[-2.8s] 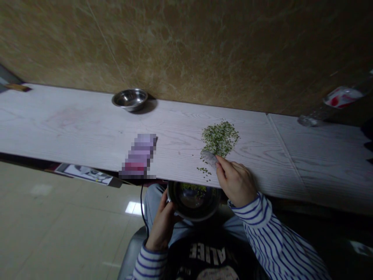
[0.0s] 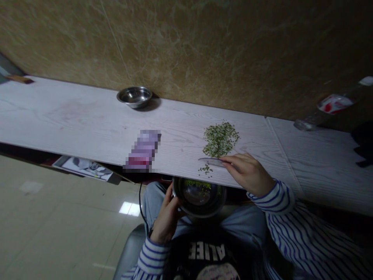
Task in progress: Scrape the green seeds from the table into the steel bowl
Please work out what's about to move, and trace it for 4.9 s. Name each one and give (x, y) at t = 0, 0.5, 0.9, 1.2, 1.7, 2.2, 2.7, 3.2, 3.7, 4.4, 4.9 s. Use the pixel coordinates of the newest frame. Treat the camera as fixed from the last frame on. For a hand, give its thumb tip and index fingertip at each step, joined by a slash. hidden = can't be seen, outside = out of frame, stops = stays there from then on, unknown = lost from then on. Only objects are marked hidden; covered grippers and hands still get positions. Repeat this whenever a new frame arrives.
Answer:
large steel bowl: (199, 196) (200, 197) (201, 198) (199, 198) (197, 199) (202, 200) (203, 200) (202, 200) (204, 209) (206, 215) (204, 210)
clear plastic scraper: (212, 162) (217, 165) (216, 165) (212, 164) (206, 164) (207, 174) (218, 169) (213, 179) (225, 180) (258, 183) (263, 180)
left hand: (183, 198)/(177, 180) (184, 197)/(178, 180) (185, 197)/(179, 180) (184, 198)/(176, 181) (180, 202)/(174, 183) (183, 203)/(177, 183) (185, 202)/(179, 183) (185, 204)/(179, 184) (185, 213)/(179, 193) (188, 222)/(181, 201) (187, 216)/(180, 198)
right hand: (224, 162)/(219, 159) (229, 168)/(223, 164) (228, 169)/(221, 165) (223, 168)/(216, 165) (219, 166)/(211, 164) (219, 174)/(211, 173) (229, 173)/(222, 169) (225, 186)/(216, 181) (240, 186)/(233, 181) (271, 194)/(267, 186) (276, 187)/(273, 180)

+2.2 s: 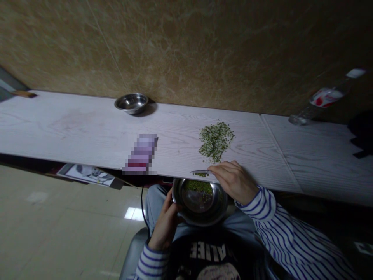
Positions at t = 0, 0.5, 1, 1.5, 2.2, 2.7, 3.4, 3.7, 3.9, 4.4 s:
large steel bowl: (200, 199) (202, 199) (201, 200) (203, 208) (206, 214) (204, 209) (205, 204) (209, 202) (211, 201) (206, 204)
clear plastic scraper: (203, 173) (213, 167) (208, 177) (220, 178) (252, 179) (258, 176) (238, 161) (241, 161) (239, 162) (210, 163)
left hand: (182, 203)/(176, 184) (183, 202)/(178, 184) (184, 204)/(178, 185) (184, 213)/(178, 194) (188, 222)/(181, 201) (186, 216)/(180, 199) (188, 205)/(181, 191) (192, 197)/(187, 185) (194, 195)/(189, 183) (188, 202)/(181, 191)
right hand: (214, 172)/(206, 172) (224, 171)/(217, 167) (220, 184)/(211, 179) (234, 183)/(228, 179) (265, 189)/(262, 181) (270, 182)/(268, 176) (241, 161)/(239, 157) (248, 162)/(244, 158) (245, 164)/(242, 159) (220, 162)/(212, 158)

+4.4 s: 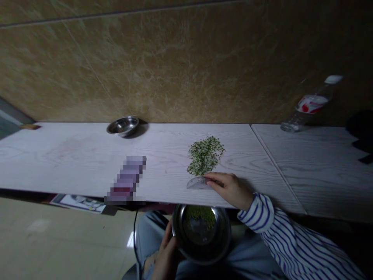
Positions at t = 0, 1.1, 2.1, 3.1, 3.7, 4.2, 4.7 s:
large steel bowl: (202, 231) (208, 233) (210, 232) (209, 230) stops
clear plastic scraper: (199, 183) (204, 149) (207, 161) (207, 171) (216, 170) (224, 172) (232, 175)
left hand: (179, 231)/(175, 215) (187, 230)/(179, 216) (188, 228)/(181, 213) (188, 229)/(182, 211) (187, 229)/(181, 211) (187, 227)/(182, 211) (189, 227)/(184, 208)
right hand: (209, 182)/(201, 177) (212, 149)/(206, 147) (215, 160)/(208, 158) (217, 173)/(209, 171) (227, 172)/(219, 170) (235, 175)/(226, 171) (245, 180)/(237, 175)

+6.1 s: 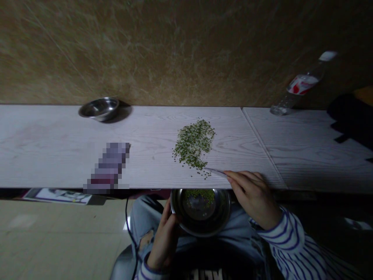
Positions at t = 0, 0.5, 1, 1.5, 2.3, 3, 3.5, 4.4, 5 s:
clear plastic scraper: (216, 172) (216, 171) (214, 171) (209, 169) (207, 170) (210, 176) (211, 178) (201, 176) (202, 173)
right hand: (232, 178)/(223, 173) (230, 177)/(221, 172) (226, 175)/(217, 171) (221, 173)/(214, 169) (221, 174)/(212, 171) (226, 184)/(217, 178) (223, 194)/(215, 183) (215, 188)/(206, 178) (216, 182)/(208, 174)

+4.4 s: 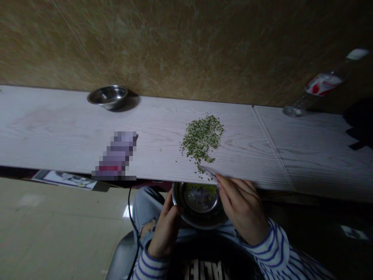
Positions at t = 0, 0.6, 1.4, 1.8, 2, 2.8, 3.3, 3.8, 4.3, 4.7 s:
large steel bowl: (200, 202) (200, 201) (196, 200) (195, 200) (193, 200) (197, 202) (202, 204) (199, 204) (185, 200) (178, 201)
clear plastic scraper: (209, 171) (210, 169) (203, 164) (201, 163) (198, 164) (196, 175) (216, 172) (200, 182) (185, 160) (182, 177)
left hand: (183, 206)/(177, 184) (181, 204)/(175, 184) (176, 203)/(169, 184) (175, 203)/(168, 183) (173, 203)/(166, 183) (177, 205)/(171, 184) (182, 207)/(178, 185) (182, 208)/(177, 186) (166, 208)/(161, 188) (158, 213)/(154, 190)
right hand: (222, 185)/(214, 174) (224, 179)/(216, 169) (215, 172)/(207, 164) (211, 170)/(204, 162) (211, 171)/(203, 166) (211, 179)/(203, 179) (229, 181)/(223, 173) (213, 195)/(203, 185) (196, 164)/(190, 159) (194, 175)/(187, 176)

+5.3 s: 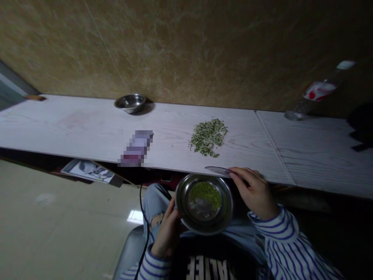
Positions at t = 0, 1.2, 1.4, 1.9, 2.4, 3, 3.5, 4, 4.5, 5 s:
large steel bowl: (204, 204) (214, 202) (211, 200) (208, 199) (204, 197) (209, 199) (211, 198) (208, 196) stops
clear plastic scraper: (219, 170) (241, 159) (231, 152) (190, 137) (186, 145) (200, 149) (207, 145) (207, 141) (206, 149) (206, 153)
pile of green seeds: (208, 137) (208, 137) (208, 137) (205, 143) (206, 145) (209, 138) stops
left hand: (183, 209)/(181, 192) (197, 201)/(190, 187) (194, 200)/(189, 186) (189, 198)/(182, 188) (184, 195)/(181, 186) (191, 196)/(187, 184) (192, 197)/(185, 185) (190, 196)/(183, 182) stops
right hand: (233, 174)/(227, 171) (253, 163)/(249, 158) (241, 154)/(238, 151) (200, 132)/(195, 133) (195, 136)/(192, 140) (209, 140)/(203, 145) (215, 138)/(209, 141) (218, 142)/(212, 142) (218, 149)/(210, 148) (218, 153)/(210, 151)

